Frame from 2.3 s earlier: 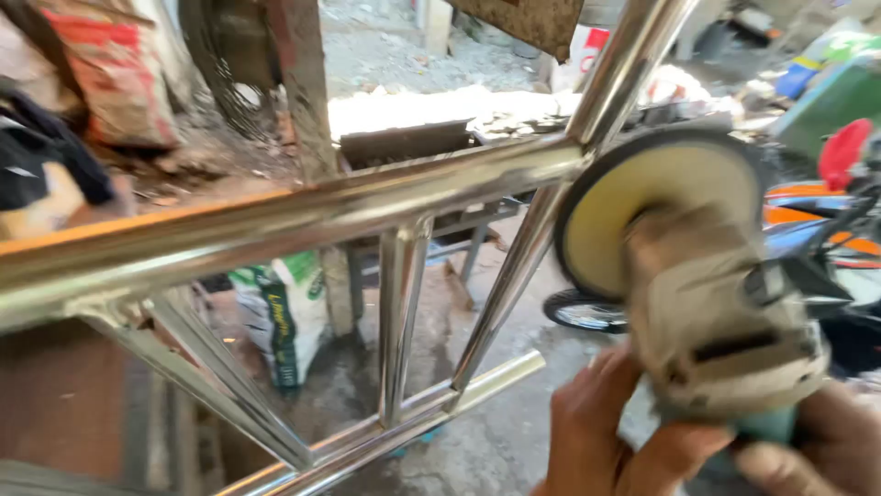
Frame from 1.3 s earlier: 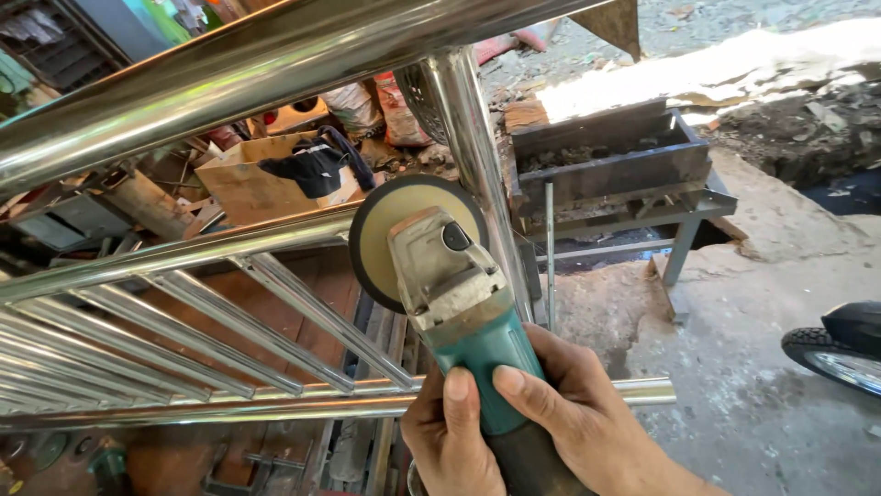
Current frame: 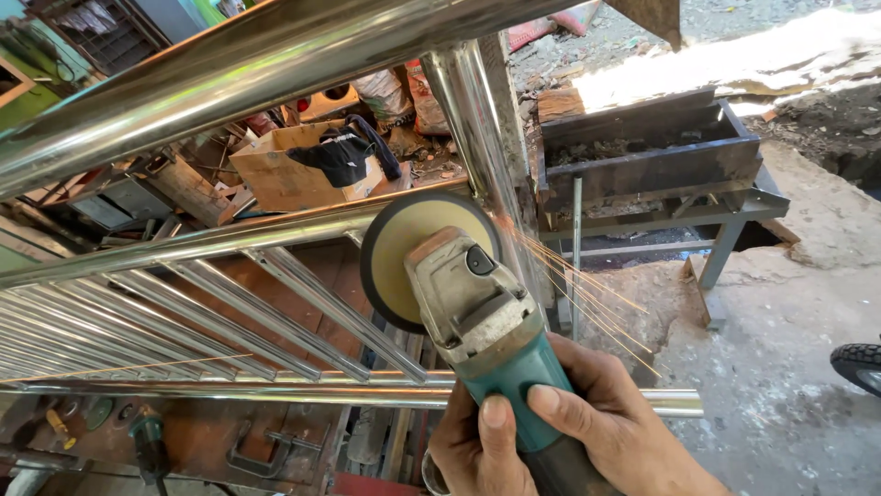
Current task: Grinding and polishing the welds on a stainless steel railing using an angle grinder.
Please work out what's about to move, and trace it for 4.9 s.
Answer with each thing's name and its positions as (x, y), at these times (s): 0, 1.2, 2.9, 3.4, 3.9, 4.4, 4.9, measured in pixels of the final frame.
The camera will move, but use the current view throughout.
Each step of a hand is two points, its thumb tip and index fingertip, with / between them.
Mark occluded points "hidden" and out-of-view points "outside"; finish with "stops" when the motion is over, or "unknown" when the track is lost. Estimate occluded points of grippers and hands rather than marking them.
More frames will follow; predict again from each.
teal angle grinder: (485, 328) (470, 328) hidden outside outside outside outside
left hand: (494, 406)/(501, 356) (474, 396)/(462, 371) unknown

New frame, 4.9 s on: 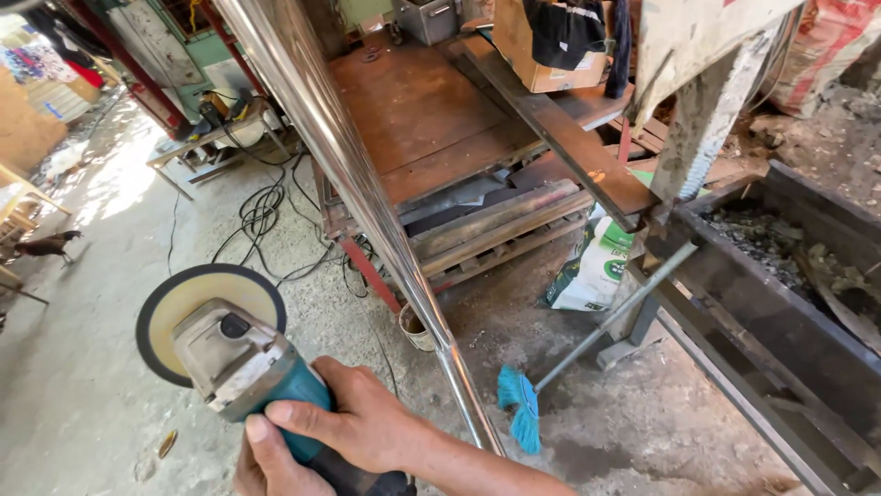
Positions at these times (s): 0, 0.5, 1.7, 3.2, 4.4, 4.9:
teal angle grinder: (251, 375) (311, 355) (369, 293) (575, 328) (558, 317) (594, 311)
left hand: (253, 432)/(280, 398) (315, 399)/(334, 379) (306, 332)/(368, 308) (474, 271)/(535, 294) (475, 269)/(531, 294) (473, 257)/(565, 265)
right hand: (282, 415)/(313, 409) (336, 393)/(330, 373) (328, 345)/(371, 306) (526, 379)/(558, 377) (514, 360)/(546, 372) (517, 356)/(578, 396)

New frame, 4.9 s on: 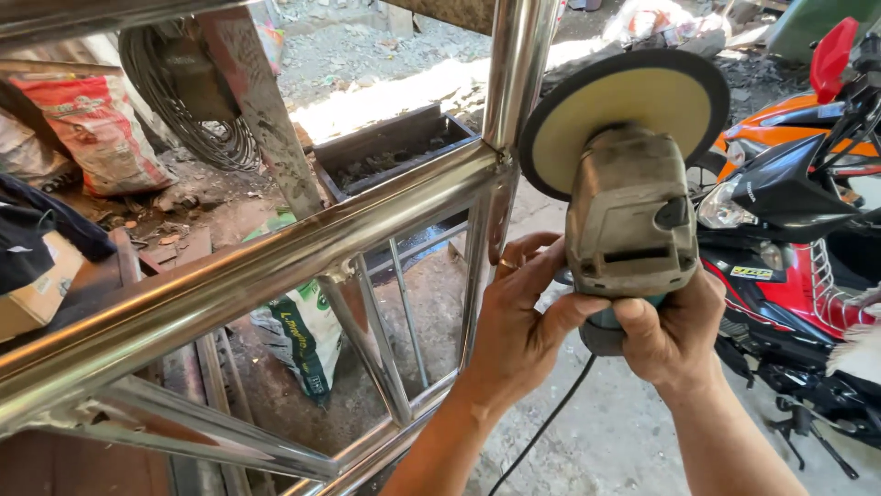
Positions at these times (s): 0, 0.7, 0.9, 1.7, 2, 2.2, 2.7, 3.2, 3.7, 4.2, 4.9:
teal angle grinder: (629, 227) (617, 228) (620, 225) (618, 227) (611, 226) (614, 231) (615, 244) (596, 256) (599, 261) (598, 266) (532, 334)
left hand: (604, 304)/(596, 235) (588, 307)/(586, 242) (591, 306)/(584, 240) (580, 314)/(577, 242) (576, 310)/(578, 245) (574, 313)/(576, 244) (591, 321)/(577, 249) (584, 327)/(568, 262) (597, 319)/(581, 264) (600, 313)/(586, 274) (562, 409)/(518, 344)
right hand: (624, 302)/(634, 269) (614, 303)/(627, 274) (615, 305)/(626, 276) (605, 313)/(629, 255) (603, 310)/(628, 248) (605, 313)/(628, 251) (611, 322)/(617, 296) (592, 329)/(601, 271) (602, 325)/(594, 292) (607, 324)/(588, 298) (608, 374)/(535, 353)

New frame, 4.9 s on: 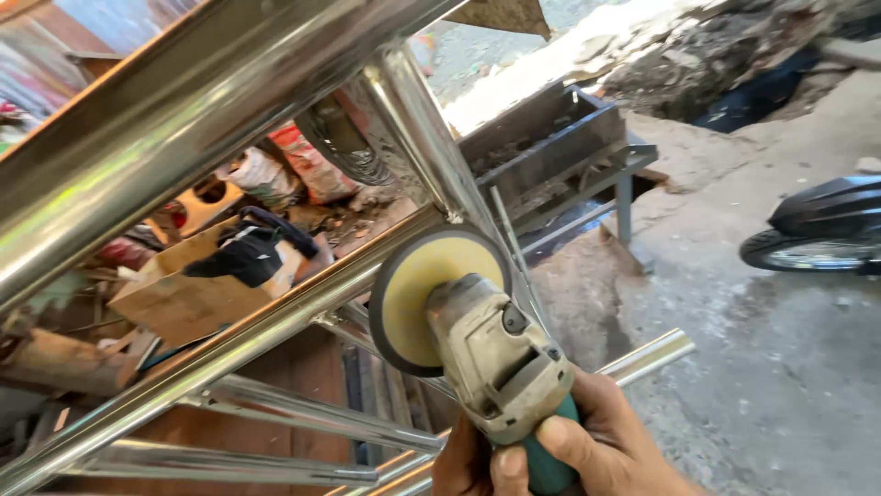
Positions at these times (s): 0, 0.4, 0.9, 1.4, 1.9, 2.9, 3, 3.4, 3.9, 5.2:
teal angle grinder: (498, 372) (491, 355) (476, 356) (399, 369) (379, 377) (377, 388) (378, 388) (388, 392) (398, 392) (466, 353)
left hand: (515, 455)/(495, 379) (512, 433)/(484, 371) (497, 434)/(480, 368) (407, 436)/(411, 387) (391, 438)/(396, 391) (389, 453)/(395, 402) (391, 455)/(397, 402) (405, 455)/(409, 411) (423, 453)/(399, 403) (435, 460)/(395, 400)
right hand: (544, 432)/(503, 392) (550, 402)/(498, 384) (523, 399)/(476, 379) (433, 388)/(399, 386) (416, 397)/(388, 400) (414, 410)/(385, 411) (413, 413)/(385, 412) (428, 416)/(396, 416) (449, 416)/(410, 410) (453, 390)/(462, 359)

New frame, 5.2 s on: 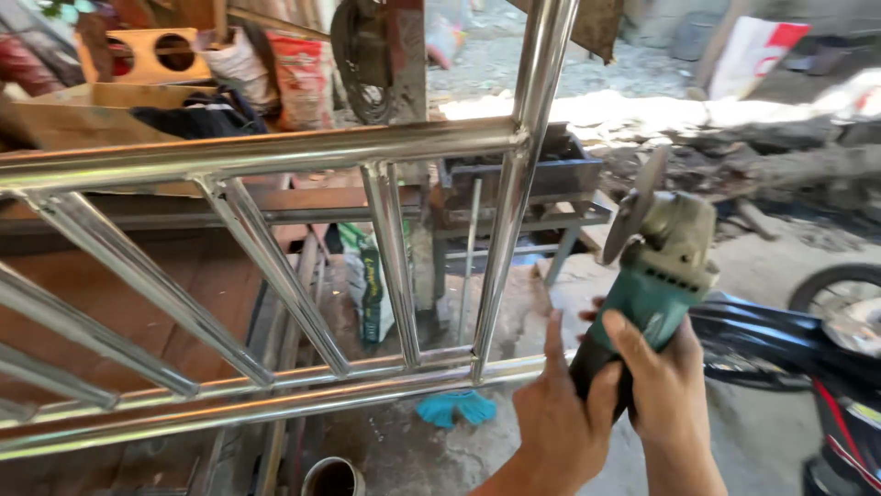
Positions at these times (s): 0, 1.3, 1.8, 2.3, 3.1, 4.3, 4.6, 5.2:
teal angle grinder: (652, 282) (598, 274) (602, 279) (609, 286) (614, 295) (626, 329) (635, 334) (638, 341)
left hand: (611, 373)/(552, 319) (580, 341)/(561, 270) (581, 345)/(564, 275) (586, 348)/(567, 282) (596, 356)/(579, 296) (597, 371)/(590, 310) (600, 372)/(595, 313) (605, 375)/(596, 316)
right hand: (622, 317)/(617, 296) (637, 294)/(612, 259) (649, 304)/(628, 253) (655, 315)/(633, 268) (660, 327)/(635, 287) (658, 370)/(636, 329) (665, 378)/(633, 344) (666, 384)/(639, 348)

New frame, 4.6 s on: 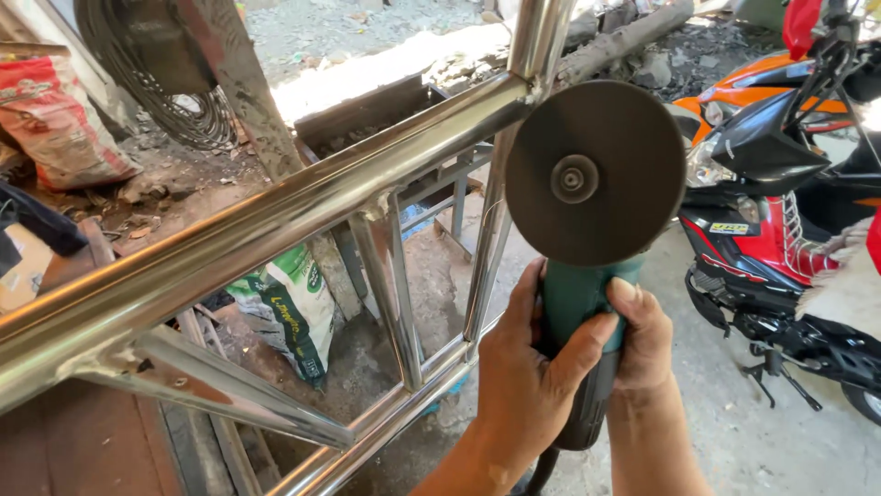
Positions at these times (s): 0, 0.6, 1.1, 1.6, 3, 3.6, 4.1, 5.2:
teal angle grinder: (589, 265) (593, 270) (600, 268) (607, 272) (636, 258) (605, 238) (610, 218) (631, 185)
left hand: (604, 329)/(552, 262) (608, 328)/(552, 263) (614, 324)/(552, 262) (624, 325)/(554, 266) (656, 312)/(588, 252) (636, 298)/(563, 237) (647, 288)/(567, 223) (674, 265)/(622, 195)
right hand: (621, 293)/(571, 271) (625, 298)/(577, 272) (632, 297)/(580, 270) (636, 297)/(584, 272) (667, 282)/(615, 261) (645, 254)/(590, 231) (650, 232)/(592, 206) (677, 205)/(615, 125)

